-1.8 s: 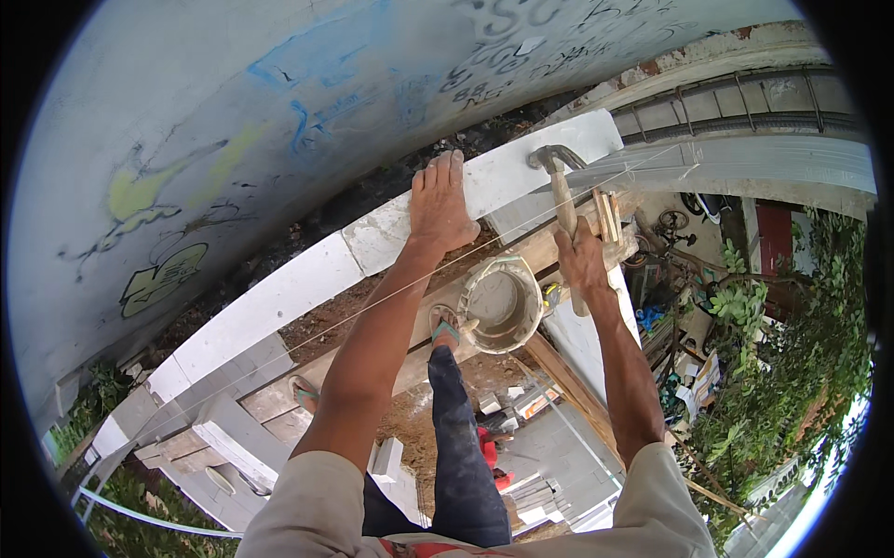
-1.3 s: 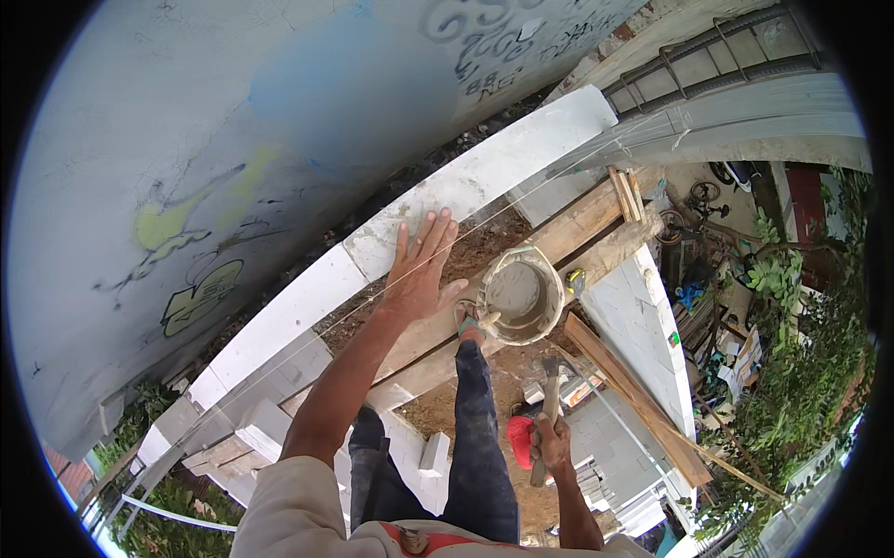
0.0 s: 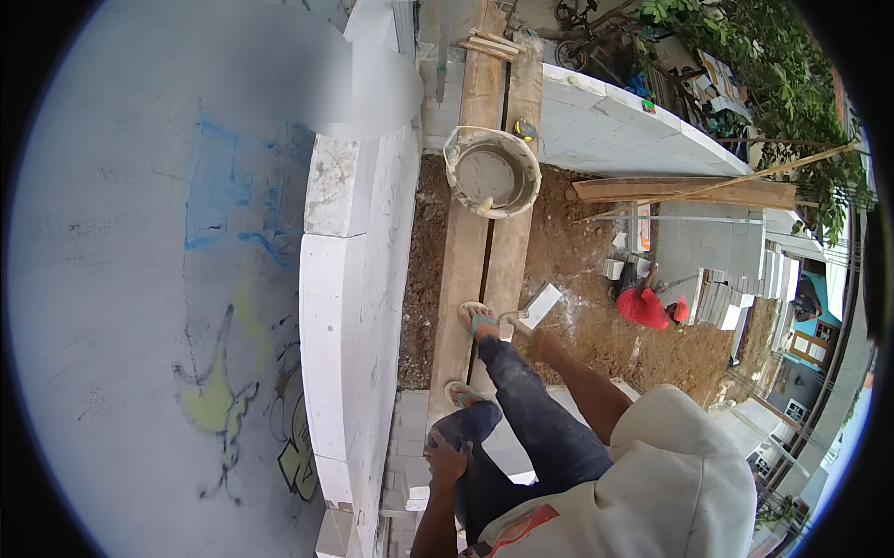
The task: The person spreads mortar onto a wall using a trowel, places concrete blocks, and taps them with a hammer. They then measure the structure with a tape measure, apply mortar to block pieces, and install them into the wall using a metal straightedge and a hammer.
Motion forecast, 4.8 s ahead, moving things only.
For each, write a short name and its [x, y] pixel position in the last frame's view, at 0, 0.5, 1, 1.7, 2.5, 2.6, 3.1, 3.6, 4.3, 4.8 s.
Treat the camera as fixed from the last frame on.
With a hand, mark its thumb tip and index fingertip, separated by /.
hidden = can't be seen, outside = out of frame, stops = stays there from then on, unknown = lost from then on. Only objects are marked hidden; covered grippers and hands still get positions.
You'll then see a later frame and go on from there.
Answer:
claw hammer with wooden handle: [521, 326] [473, 271] stops
pointed mortar trowel: [485, 204] [485, 204] [485, 204] [499, 167] [437, 314] [395, 375] [342, 514] [327, 473] [355, 498] [383, 500]
left hand: [469, 448]/[428, 436] [435, 374]/[422, 370] [401, 336]/[393, 335] [413, 395]/[412, 397] [447, 398]/[426, 397] [449, 396]/[427, 395] [450, 388]/[425, 388] stops
right hand: [521, 343]/[528, 342] [492, 290]/[492, 272] [469, 177]/[477, 183] [510, 173]/[509, 172] [473, 298]/[480, 293] [444, 348]/[447, 341] [359, 480]/[341, 485] [358, 435]/[332, 439] [395, 487]/[382, 482] [409, 493]/[406, 483]

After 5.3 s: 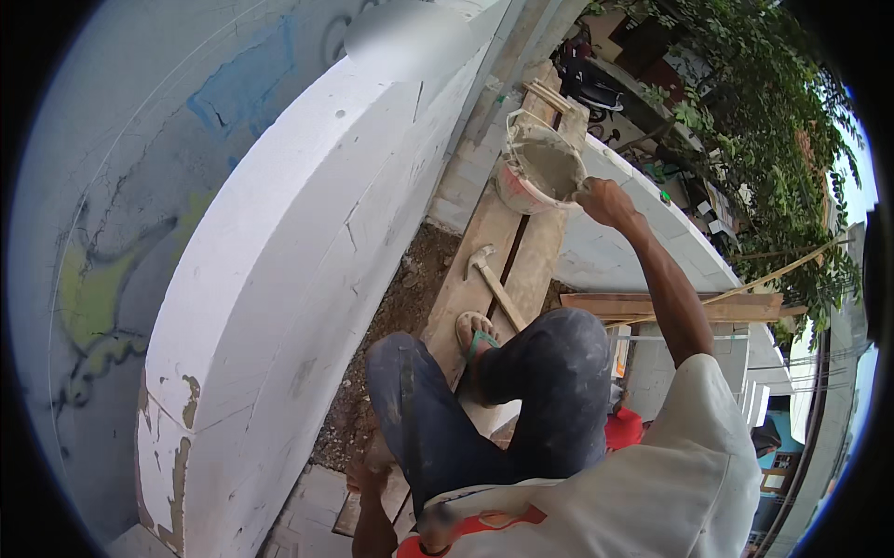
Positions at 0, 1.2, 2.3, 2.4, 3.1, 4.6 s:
pointed mortar trowel: [556, 176] [546, 161] [287, 213] [289, 240] [551, 166] [400, 111]
left hand: [396, 466]/[362, 453] [396, 459]/[359, 448] [404, 445]/[373, 438] [405, 444]/[374, 437] [395, 453]/[364, 437] [395, 447]/[371, 435]
right hand: [580, 199]/[586, 194] [562, 199]/[563, 210] [369, 282]/[349, 235] [364, 310]/[343, 266] [582, 195]/[587, 188] [501, 165]/[494, 141]

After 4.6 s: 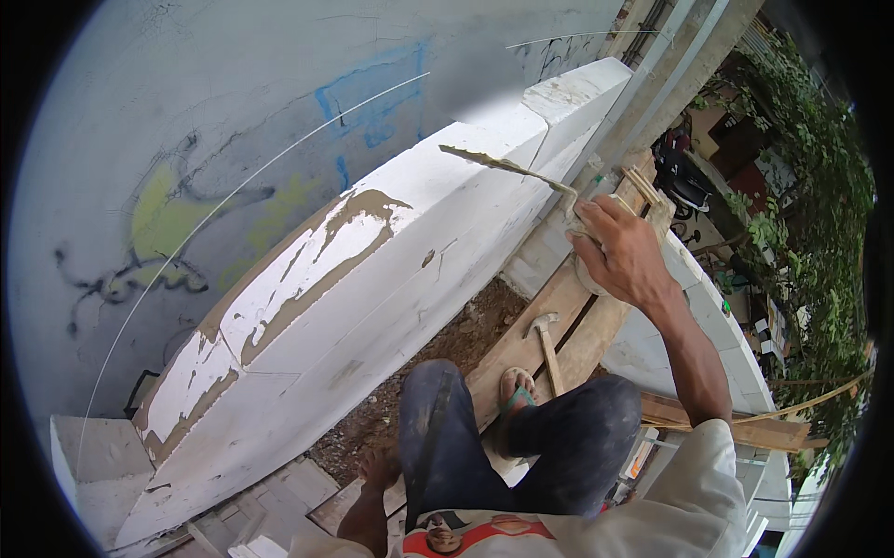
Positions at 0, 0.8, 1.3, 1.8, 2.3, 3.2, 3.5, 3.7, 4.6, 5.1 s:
pointed mortar trowel: [510, 166] [471, 290] [643, 270] [614, 249] [639, 237] [569, 84] [455, 163] [589, 170] [630, 249] [566, 103]
left hand: [402, 467]/[383, 448] [388, 466]/[379, 445] [391, 465]/[376, 452] [395, 465]/[361, 457] [405, 452]/[378, 442] [403, 453]/[373, 442] [398, 458]/[367, 446] [395, 455]/[365, 450] [386, 462]/[365, 447] [381, 437]/[357, 429]
right hand: [583, 235]/[581, 213] [531, 308]/[521, 288] [656, 287]/[662, 286] [619, 277]/[624, 279] [644, 268]/[648, 277] [591, 114]/[591, 114] [530, 192]/[533, 185] [617, 223]/[619, 216] [634, 283]/[635, 290] [563, 157]/[573, 139]

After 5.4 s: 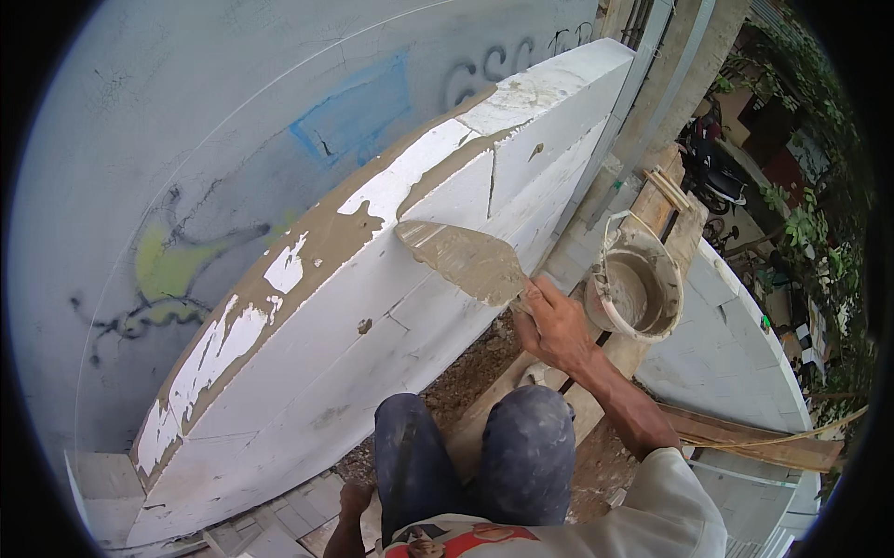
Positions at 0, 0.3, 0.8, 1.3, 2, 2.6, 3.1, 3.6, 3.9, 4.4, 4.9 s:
pointed mortar trowel: [469, 261] [487, 269] [467, 298] [651, 282] [638, 240] [566, 89] [649, 263] [646, 287] [639, 148] [587, 47] [644, 166]
left hand: [375, 483]/[363, 485] [383, 470]/[369, 469] [373, 467]/[365, 465] [372, 465]/[370, 464] [366, 466]/[367, 463] [362, 479]/[366, 471] [372, 470]/[364, 472] [370, 472]/[368, 470] [371, 473]/[371, 468] [375, 482]/[378, 477] [372, 478]/[372, 480]
right hand: [522, 307]/[514, 275] [529, 301]/[525, 276] [531, 328]/[522, 298] [662, 297]/[665, 298] [643, 285]/[637, 291] [583, 150]/[586, 133] [667, 304]/[671, 299] [661, 318]/[662, 327] [664, 212]/[660, 209] [616, 74]/[614, 72] [678, 226]/[683, 221]

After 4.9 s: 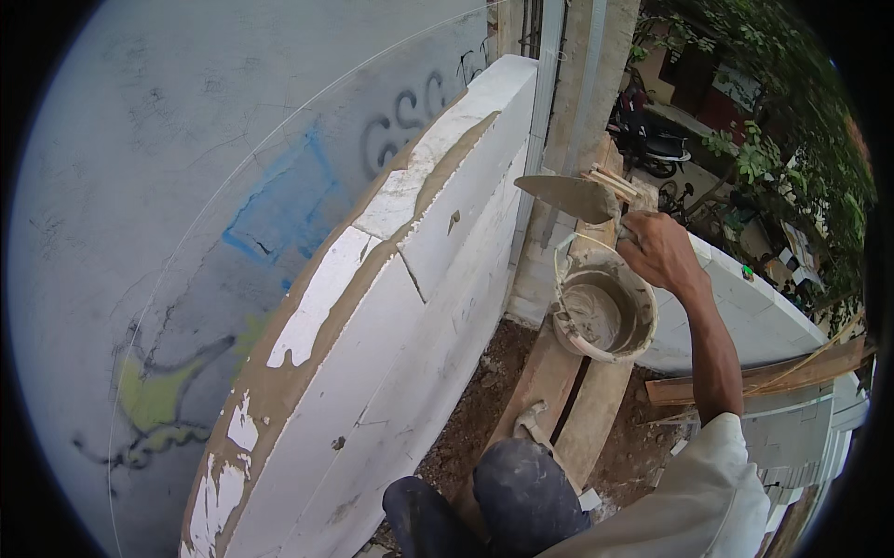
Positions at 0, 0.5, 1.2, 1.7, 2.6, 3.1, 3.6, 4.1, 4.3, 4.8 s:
pointed mortar trowel: [574, 197] [605, 316] [517, 144] [614, 308] [376, 435] outside hidden hidden outside [637, 356]
left hand: [406, 553]/[407, 555] [388, 541]/[386, 543] [397, 545]/[396, 547] [411, 557]/[399, 557] outside outside outside outside outside outside
right hand: [626, 250]/[631, 240] [631, 336]/[634, 335] [551, 205]/[551, 186] [634, 314]/[639, 314] [480, 508]/[473, 496] outside unknown

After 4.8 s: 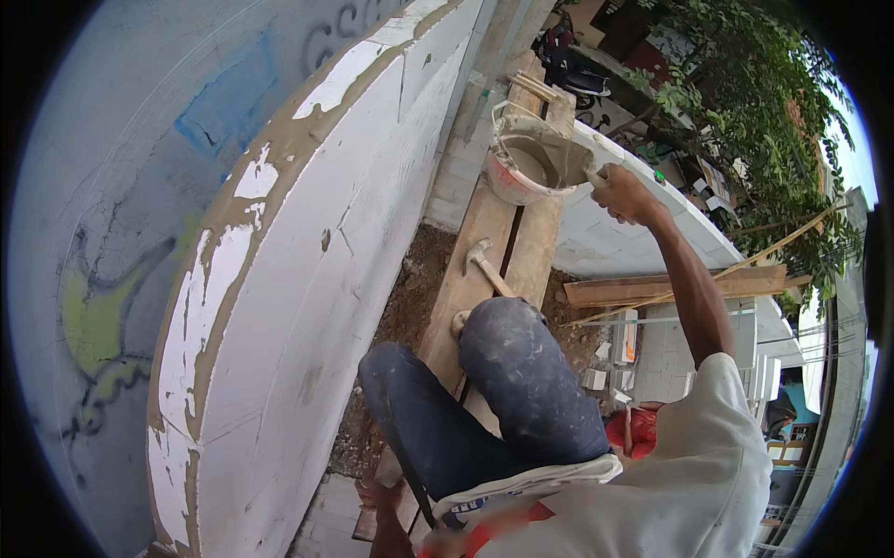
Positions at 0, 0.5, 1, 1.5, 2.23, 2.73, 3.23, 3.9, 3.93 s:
white concrete block: outside outside outside outside outside [421, 550] outside hidden hidden
left hand: [401, 479]/[356, 477] [380, 452]/[399, 463] [469, 532]/outside outside outside outside/[524, 548] outside unknown
right hand: [593, 191]/[597, 191] [566, 183]/[575, 182] [499, 256]/[470, 257] outside/[321, 540] outside/[281, 536] [315, 555]/[324, 534] unknown

